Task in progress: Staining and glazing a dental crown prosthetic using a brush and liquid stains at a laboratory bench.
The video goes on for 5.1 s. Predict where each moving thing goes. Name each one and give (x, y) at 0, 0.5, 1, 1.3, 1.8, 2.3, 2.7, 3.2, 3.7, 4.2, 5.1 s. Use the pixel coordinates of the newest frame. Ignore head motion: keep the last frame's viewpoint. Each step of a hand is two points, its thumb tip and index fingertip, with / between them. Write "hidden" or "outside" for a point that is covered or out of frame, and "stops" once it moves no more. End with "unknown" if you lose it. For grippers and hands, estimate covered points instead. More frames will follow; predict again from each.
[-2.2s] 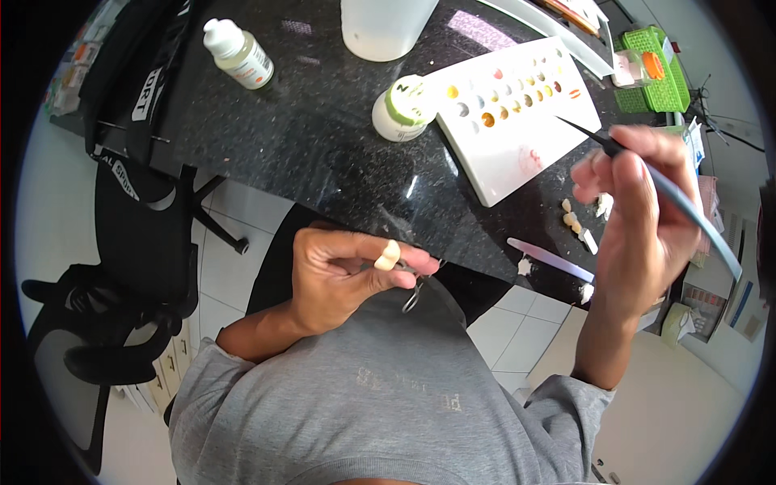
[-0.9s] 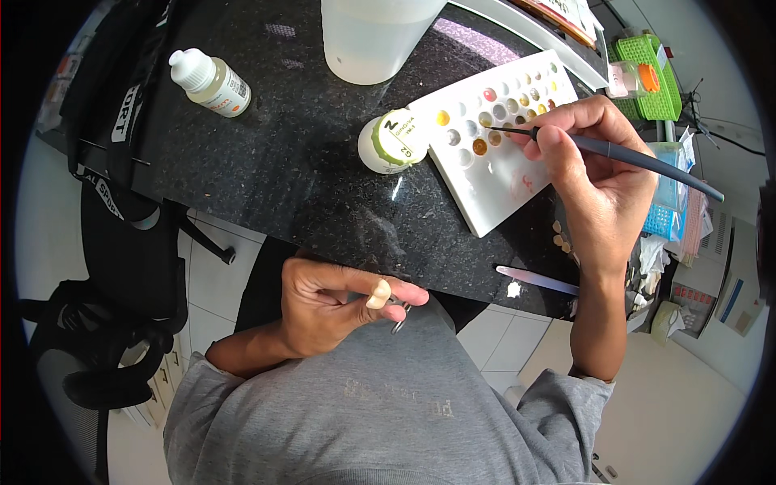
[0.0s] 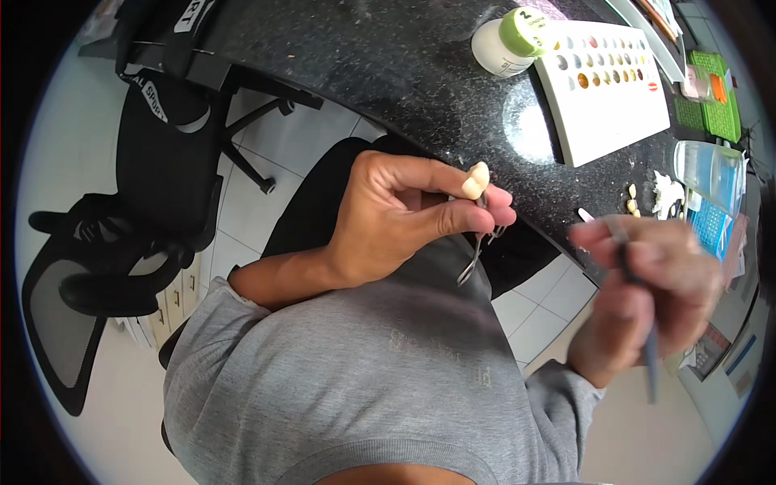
dark fine-tipped brush: (638, 291) (530, 288) (530, 284) (527, 286) (531, 290) (533, 285) (533, 287) (530, 314) (661, 314) (645, 293) (548, 355)
ivory dental crown bridge: (475, 181) (473, 177) (474, 180) (472, 182) (471, 181) (471, 183) (467, 180) (461, 177) (469, 214) (478, 252) (523, 275)
metal locking forceps: (484, 236) (477, 235) (477, 234) (475, 235) (478, 233) (478, 235) (478, 236) (476, 247) (497, 266) (508, 284) (539, 297)
bunch of tooth shade guide tabs: (633, 202) (633, 202) (633, 202) (633, 202) (633, 202) (633, 202) (633, 202) (633, 202) (633, 202) (633, 202) (528, 318)
left hand: (488, 218)/(495, 200) (479, 216)/(486, 196) (479, 218)/(486, 198) (480, 217)/(482, 207) (482, 218)/(479, 216) (477, 218)/(483, 198) (478, 219)/(483, 200) (481, 211)/(477, 206) (485, 253)/(495, 229) (496, 283)/(511, 263) (529, 295)/(539, 288)
right hand: (635, 294)/(647, 246) (487, 254)/(529, 248) (492, 254)/(527, 245) (487, 259)/(526, 249) (498, 265)/(532, 252) (497, 254)/(531, 243) (503, 261)/(535, 248) (500, 278)/(527, 274) (659, 275)/(673, 270) (653, 252)/(671, 238) (541, 326)/(542, 323)

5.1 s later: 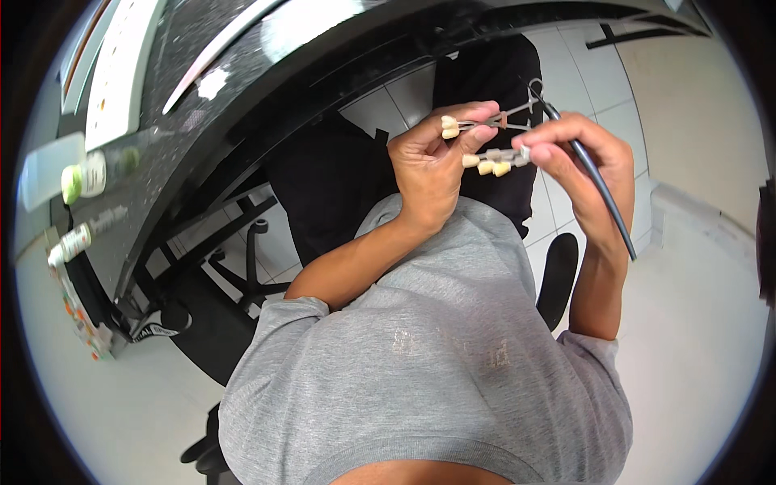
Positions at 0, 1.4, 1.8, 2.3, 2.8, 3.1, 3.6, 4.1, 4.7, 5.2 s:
dark fine-tipped brush: (590, 167) (594, 133) (600, 115) (639, 124) (642, 122) (682, 124) outside hidden hidden hidden
ivory dental crown bridge: (450, 126) (472, 116) (477, 120) (515, 120) (523, 119) (516, 120) (314, 225) (202, 286) (166, 289) (217, 298)
metal locking forceps: (500, 120) (507, 109) (501, 113) (567, 112) (575, 107) (564, 95) (359, 186) (228, 262) (180, 259) (241, 269)
bunch of tooth shade guide tabs: (497, 160) (497, 129) (516, 100) (545, 100) (550, 101) (602, 96) outside outside stops
left hand: (487, 132)/(485, 112) (507, 123)/(500, 100) (509, 118)/(505, 98) (547, 120)/(545, 104) (555, 124)/(549, 109) (548, 130)/(546, 105) (359, 216)/(349, 196) (234, 288)/(211, 259) (179, 282)/(178, 249) (252, 325)/(207, 262)
right hand: (534, 147)/(532, 141) (531, 110)/(528, 109) (552, 91)/(547, 90) (588, 94)/(582, 87) (593, 96)/(587, 88) (644, 94)/(642, 91) outside unknown

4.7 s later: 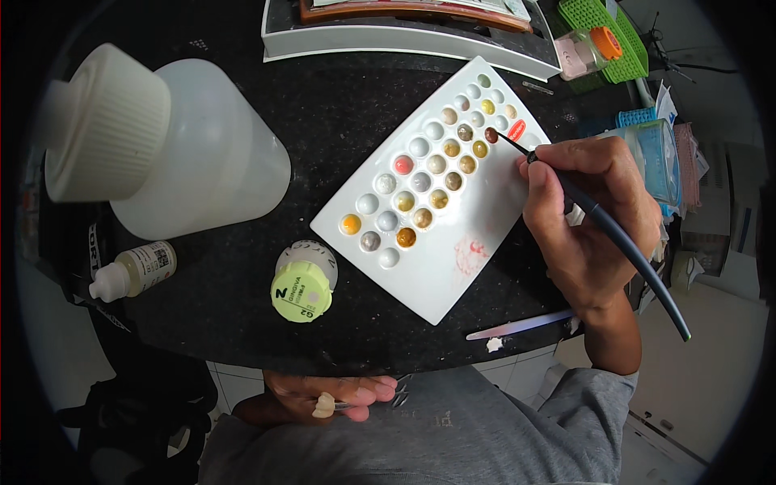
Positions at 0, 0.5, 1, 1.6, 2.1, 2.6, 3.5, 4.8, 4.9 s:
dark fine-tipped brush: (599, 216) (599, 213) (651, 368) (439, 420) (434, 424) (430, 424) (428, 424) (433, 422) (434, 421)
ivory dental crown bridge: (324, 405) (328, 404) (355, 360) (351, 352) stops
metal locking forceps: (373, 398) (374, 397) (388, 381) (381, 382) stops
left hand: (359, 410)/(371, 388) (342, 426)/(367, 393) (374, 385)/(378, 361) (373, 383)/(375, 357) stops
right hand: (544, 168)/(553, 159) (544, 168)/(555, 159) (654, 395)/(645, 341) (402, 413)/(437, 402) (404, 419)/(432, 402) (406, 419)/(429, 405) (401, 421)/(427, 406) (409, 416)/(432, 402) (411, 416)/(433, 401)

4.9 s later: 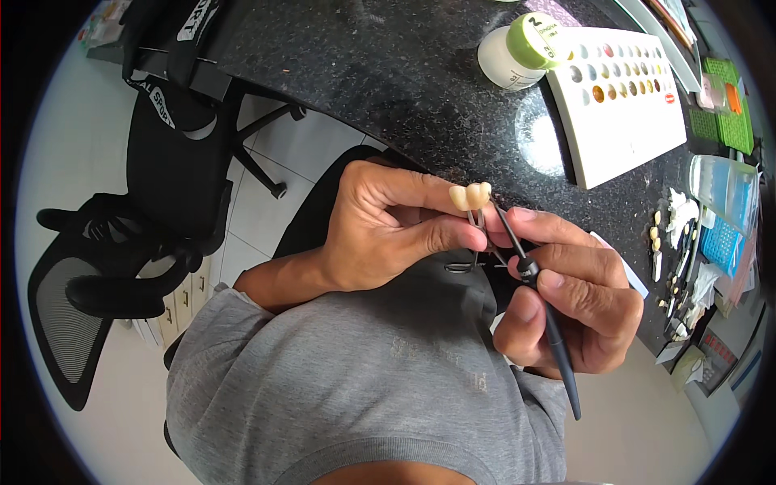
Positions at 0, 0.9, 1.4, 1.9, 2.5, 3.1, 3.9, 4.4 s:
left hand: (469, 245)/(488, 211) (465, 241)/(491, 204) (466, 239)/(489, 201) (466, 240)/(489, 204) (479, 227)/(483, 216) (474, 243)/(494, 204) stops
right hand: (513, 293)/(561, 272) (509, 291)/(559, 274) (507, 285)/(556, 268) (512, 281)/(559, 267) (511, 288)/(556, 272) (511, 290)/(559, 276) (522, 276)/(564, 263) (523, 279)/(564, 274)

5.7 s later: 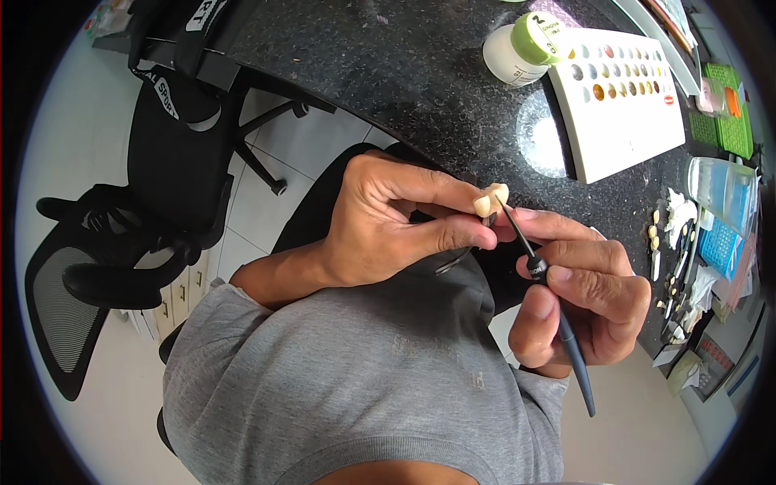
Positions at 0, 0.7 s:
dark fine-tipped brush: (555, 306) (538, 310)
right hand: (527, 271)/(562, 273) (511, 295)/(553, 277)

